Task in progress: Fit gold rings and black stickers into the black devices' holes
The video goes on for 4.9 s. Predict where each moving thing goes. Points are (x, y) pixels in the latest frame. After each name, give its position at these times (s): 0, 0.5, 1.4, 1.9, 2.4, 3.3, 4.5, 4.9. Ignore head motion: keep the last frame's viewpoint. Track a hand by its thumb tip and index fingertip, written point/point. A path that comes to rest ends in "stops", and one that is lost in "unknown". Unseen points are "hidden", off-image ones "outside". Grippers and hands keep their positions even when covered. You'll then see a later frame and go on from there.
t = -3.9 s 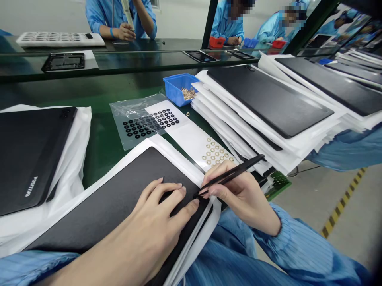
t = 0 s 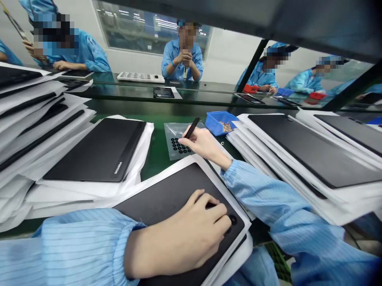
black tweezers: (191, 130) (207, 160) (221, 146) (221, 144) (287, 167) (287, 199) (281, 221) (283, 224)
black tablet shell with white liner: (170, 213) (182, 217) (105, 133) (103, 145) stops
left hand: (223, 236)/(220, 232) (188, 169)/(181, 162) (104, 100)/(95, 113) unknown
right hand: (180, 141)/(183, 143) (201, 165)/(212, 174) (210, 148)/(213, 156) (207, 151)/(215, 155) (275, 149)/(256, 173) (271, 193)/(267, 201) (265, 213)/(262, 223) (263, 217)/(263, 225)

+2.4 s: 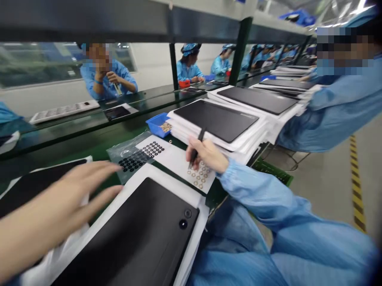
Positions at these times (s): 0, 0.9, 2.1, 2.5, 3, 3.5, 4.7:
black tweezers: (198, 146) (210, 168) (209, 188) (210, 189) (213, 189) (214, 192) (159, 110)
left hand: (136, 192)/(137, 175) (189, 184)/(191, 189) (175, 243)/(192, 226) (181, 241)/(189, 219) (179, 235)/(190, 214) (179, 231)/(188, 214) (124, 178)/(115, 183)
right hand: (182, 138)/(185, 160) (199, 170)/(204, 176) (197, 188)/(201, 197) (197, 193)/(200, 199) (203, 193)/(201, 196) (203, 198)/(201, 199) (155, 112)/(155, 111)

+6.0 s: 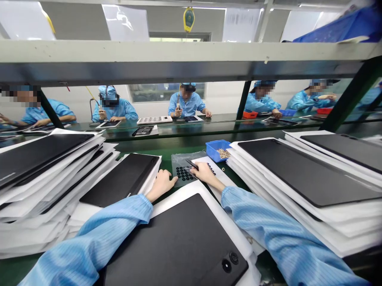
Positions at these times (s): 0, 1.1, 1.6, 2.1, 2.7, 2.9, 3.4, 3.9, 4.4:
black tweezers: (193, 164) (184, 171) (183, 173) (203, 178) (244, 236) (243, 236) (259, 232) (267, 238) (268, 237)
black ring sticker: hidden hidden hidden (196, 192) (234, 254) (233, 254) (234, 251) stops
left hand: (176, 177)/(171, 175) (181, 175)/(178, 176) (182, 176)/(179, 177) (177, 178)/(172, 173) (215, 249)/(212, 258) (215, 250)/(212, 259) (214, 253)/(227, 260) (207, 256)/(239, 261) (214, 257)/(226, 262)
right hand: (189, 169)/(191, 166) (181, 174)/(184, 179) (182, 176)/(186, 181) (199, 189)/(201, 193) (242, 259)/(241, 261) (242, 260)/(242, 262) (244, 236)/(249, 254) (244, 241)/(243, 242) (244, 241)/(246, 247)

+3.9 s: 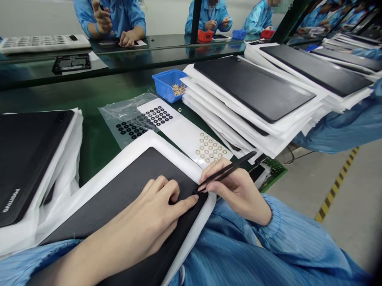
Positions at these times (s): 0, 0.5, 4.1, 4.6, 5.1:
black tweezers: (227, 171) (229, 170) (217, 98) (192, 96) (209, 109)
black tablet shell with white liner: (122, 214) (122, 214) (117, 185) outside (21, 174)
left hand: (170, 209)/(201, 198) (176, 209)/(189, 205) unknown
right hand: (205, 183)/(204, 183) (206, 184)/(207, 187) (179, 106)/(178, 99) (172, 105)/(183, 122) (195, 103)/(193, 130)

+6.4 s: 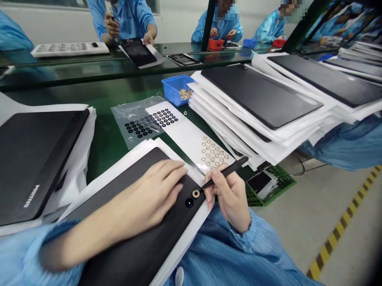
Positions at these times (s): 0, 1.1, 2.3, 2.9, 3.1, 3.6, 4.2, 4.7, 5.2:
black tweezers: (226, 172) (230, 176) (237, 184) (225, 166) (230, 174) (235, 178) (182, 68) (179, 67) (168, 73)
gold ring: (196, 193) (196, 194) (196, 193) (195, 194) (195, 194) (196, 201) hidden hidden hidden
left hand: (181, 184)/(190, 172) (181, 217)/(200, 204) (187, 212)/(198, 196) (184, 206)/(186, 185) (184, 206)/(186, 188) (183, 206)/(185, 191) (185, 211)/(184, 194) (143, 153)/(145, 150) (130, 142)/(122, 139)
right hand: (213, 171)/(212, 180) (215, 175)/(216, 182) (217, 185)/(215, 187) (205, 173)/(204, 175) (209, 181)/(209, 182) (211, 179)/(210, 187) (172, 65)/(175, 66) (172, 74)/(175, 71) (158, 83)/(159, 87)

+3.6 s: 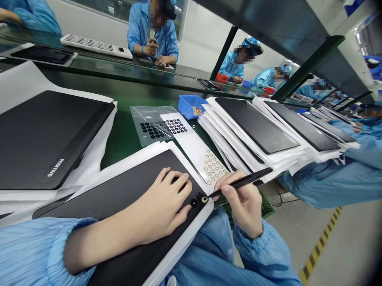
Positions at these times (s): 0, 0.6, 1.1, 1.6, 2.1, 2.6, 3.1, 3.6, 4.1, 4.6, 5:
black tweezers: (241, 182) (201, 91) (198, 89) (190, 92) (159, 130) (156, 130) (157, 128) (155, 129) (178, 119) (219, 185) (220, 187)
clear sheet of black ring stickers: (155, 125) (155, 125) (155, 125) (155, 125) (155, 125) (157, 119) (157, 118) (157, 118) (153, 120) (163, 125) (163, 125)
left hand: (190, 203)/(191, 192) (191, 208)/(190, 194) (159, 151)/(159, 150) (144, 140)/(136, 136) (142, 133)/(136, 129) (146, 129)/(143, 134) (153, 132)/(151, 135) (154, 133)/(152, 136) (149, 136)/(140, 133) (186, 189)/(182, 195) (186, 190)/(181, 196)
right hand: (222, 181)/(220, 188) (194, 87)/(195, 88) (191, 93)/(193, 91) (180, 97)/(179, 100) (153, 137)/(155, 136) (153, 134)/(155, 133) (154, 132)/(157, 140) (153, 135)/(157, 141) (167, 132)/(172, 137) (207, 201)/(211, 203) (210, 204)/(213, 205)

